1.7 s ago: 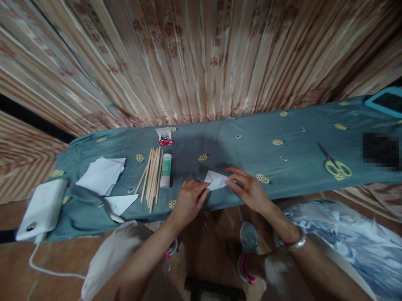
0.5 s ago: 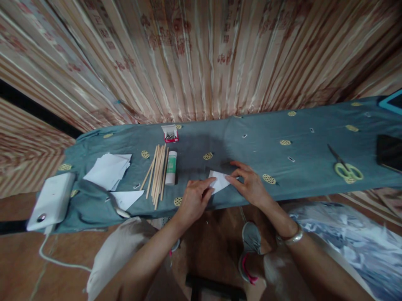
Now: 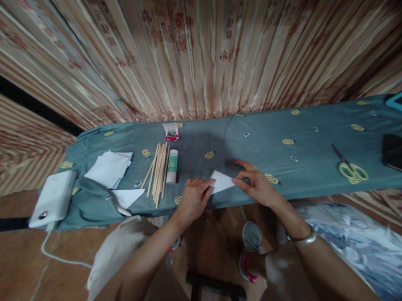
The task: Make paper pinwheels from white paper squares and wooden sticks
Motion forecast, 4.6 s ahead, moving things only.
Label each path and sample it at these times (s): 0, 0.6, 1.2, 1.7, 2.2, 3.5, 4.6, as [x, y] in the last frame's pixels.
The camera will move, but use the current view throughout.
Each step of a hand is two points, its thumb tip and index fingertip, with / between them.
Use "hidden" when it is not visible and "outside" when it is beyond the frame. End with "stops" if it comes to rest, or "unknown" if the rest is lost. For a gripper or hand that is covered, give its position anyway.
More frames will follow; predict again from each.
left hand: [212, 188]/[216, 182] [211, 186]/[214, 181] [211, 184]/[214, 181] [211, 184]/[213, 182] [211, 183]/[214, 179] [212, 198]/[217, 193] [217, 202]/[223, 191]
right hand: [233, 180]/[235, 184] [232, 178]/[236, 183] [232, 178]/[237, 183] [231, 178]/[237, 183] [231, 178]/[237, 180] [232, 181]/[237, 180] [224, 185]/[233, 173]

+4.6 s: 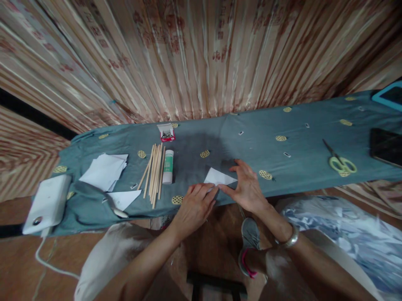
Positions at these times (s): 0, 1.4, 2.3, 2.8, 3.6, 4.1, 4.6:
creased white paper square: [217, 178] [214, 180] [202, 168] [196, 175] [193, 178] [202, 175] [208, 177]
left hand: [213, 200]/[219, 189] [199, 198]/[200, 199] [197, 174]/[196, 175] [190, 175]/[192, 184] [189, 177]/[189, 178] [197, 173]/[197, 177] [201, 174]/[201, 180]
right hand: [219, 183]/[229, 171] [221, 179]/[218, 173] [214, 176]/[214, 175] [206, 184]/[209, 185] [209, 180]/[208, 179] [248, 170]/[244, 166] unknown

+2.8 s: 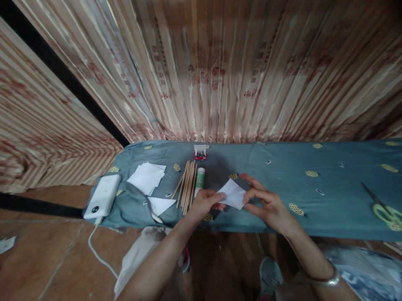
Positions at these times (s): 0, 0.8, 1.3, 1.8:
creased white paper square: [232, 194] [229, 197] [237, 195] [241, 198]
left hand: [229, 193]/[226, 202] [226, 194]/[223, 196] [234, 193]/[231, 196] [236, 194]/[233, 200]
right hand: [242, 204]/[244, 206] [247, 201]/[244, 200] [281, 199]/[275, 195] unknown

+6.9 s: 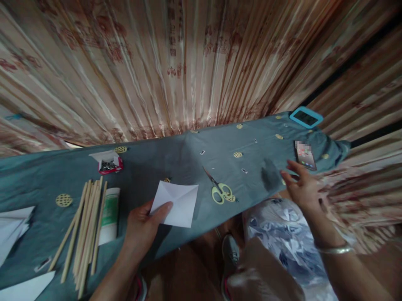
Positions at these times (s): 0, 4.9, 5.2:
creased white paper square: [175, 203] [169, 189] [169, 189]
black smartphone: [305, 155] [296, 160] [217, 201]
left hand: [173, 204]/[170, 202] [169, 196]/[158, 174] [178, 218]/[188, 191]
right hand: [280, 169]/[285, 162] [304, 171]/[307, 173] [220, 233]/[242, 196]

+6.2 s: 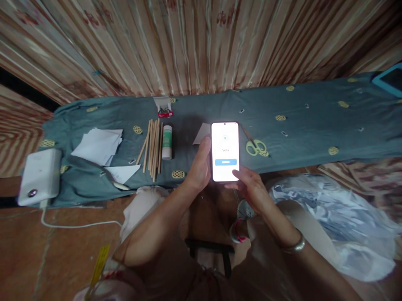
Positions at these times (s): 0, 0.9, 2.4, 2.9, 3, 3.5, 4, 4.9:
black smartphone: [225, 151] [233, 150] [255, 160] [246, 155] stops
left hand: [210, 134]/[223, 131] [213, 137]/[222, 134] [228, 147]/[235, 145] [219, 141]/[231, 137] stops
right hand: [231, 170]/[225, 168] [233, 164]/[223, 168] [252, 152]/[252, 159] [249, 157]/[248, 163] [246, 162]/[247, 164] [242, 163]/[242, 163] stops

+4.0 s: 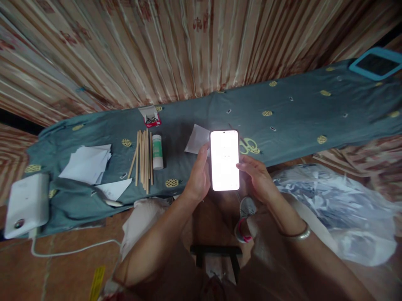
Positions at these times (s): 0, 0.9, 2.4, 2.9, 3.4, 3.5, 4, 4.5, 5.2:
creased white paper square: [199, 140] [199, 140] [199, 140] [201, 142] [199, 140] [199, 140] [202, 159] [202, 161] [200, 156]
black smartphone: [225, 161] [225, 161] [322, 129] [361, 110] [352, 101] [359, 103] stops
left hand: [205, 145]/[218, 140] [205, 144]/[218, 140] [217, 145]/[215, 138] [199, 158]/[200, 145] [198, 154]/[201, 146] [197, 152]/[200, 148] [193, 166]/[200, 165] [198, 172]/[202, 168] [199, 169]/[201, 168]
right hand: [235, 165]/[233, 164] [234, 166]/[234, 165] [308, 147]/[339, 135] [343, 117]/[377, 115] [318, 110]/[351, 96] [290, 116]/[304, 101] [214, 169]/[204, 164] [213, 167]/[207, 168] [211, 164]/[207, 163]

